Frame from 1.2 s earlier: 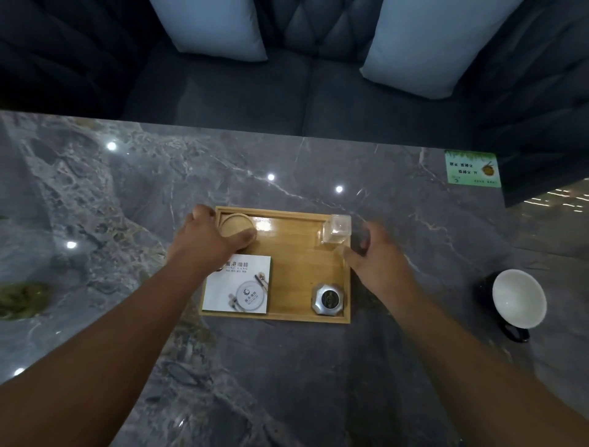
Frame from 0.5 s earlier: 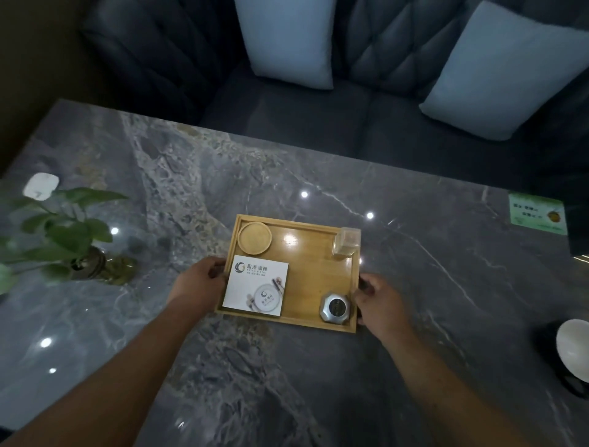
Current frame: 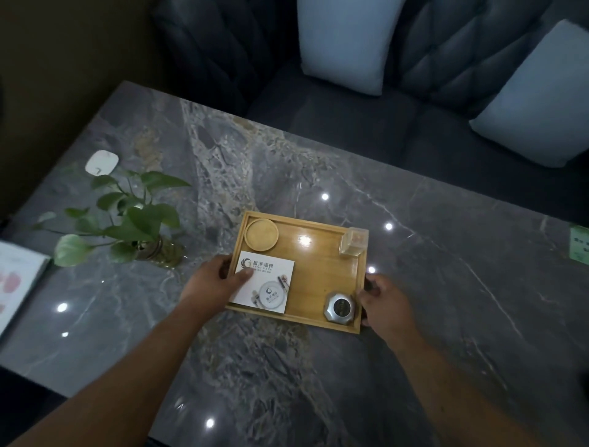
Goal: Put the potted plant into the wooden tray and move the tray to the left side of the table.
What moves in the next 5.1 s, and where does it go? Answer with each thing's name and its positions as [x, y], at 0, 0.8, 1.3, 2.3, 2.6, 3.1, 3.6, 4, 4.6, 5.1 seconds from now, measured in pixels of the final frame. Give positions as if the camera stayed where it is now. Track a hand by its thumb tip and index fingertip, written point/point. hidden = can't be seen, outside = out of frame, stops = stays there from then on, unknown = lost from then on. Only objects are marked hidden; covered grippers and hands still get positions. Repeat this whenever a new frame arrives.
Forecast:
leafy potted plant in glass vase: [136, 226] [136, 226] [136, 226] [146, 222] [195, 186] [271, 195] [259, 202] stops
left hand: [250, 268]/[238, 263] [200, 302]/[197, 288] [206, 318]/[193, 289] [212, 323]/[195, 292] [214, 328]/[196, 292] [215, 327]/[195, 291] [214, 325]/[195, 290] [213, 325]/[195, 290] [212, 327]/[196, 293] [204, 289]/[200, 271]
right hand: [360, 289]/[359, 281] [277, 271]/[282, 253] [150, 279]/[177, 218] [139, 255]/[146, 249] [174, 231]/[178, 207] [250, 238]/[260, 212] [236, 242]/[240, 221] [257, 275]/[278, 225] [291, 311]/[315, 267] [335, 322]/[361, 283]

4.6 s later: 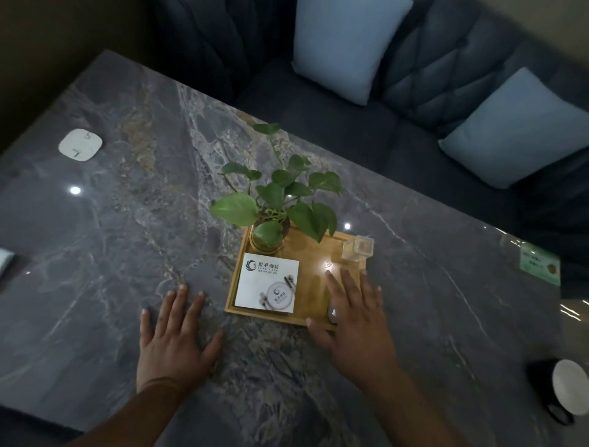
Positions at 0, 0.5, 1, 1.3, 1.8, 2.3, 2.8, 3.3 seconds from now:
wooden tray: [298, 277] [298, 277] [298, 277] [304, 278] [304, 278] [302, 277] [296, 272] [238, 242]
leafy potted plant in glass vase: [274, 207] [274, 207] [274, 207] [274, 207] [272, 207] [272, 209] [256, 209] [175, 176]
left hand: [216, 333]/[197, 297] [210, 294]/[202, 274] [212, 265]/[218, 272] [229, 259]/[234, 271] [248, 246]/[236, 259] [249, 248]/[237, 258] [237, 241]/[230, 255] [170, 224]/[180, 222]
right hand: [311, 319]/[332, 276] [352, 329]/[372, 291] [375, 318]/[379, 292] [377, 301]/[366, 303] [365, 277]/[365, 283] [358, 273]/[360, 281] [351, 262]/[357, 272] [299, 217]/[301, 225]

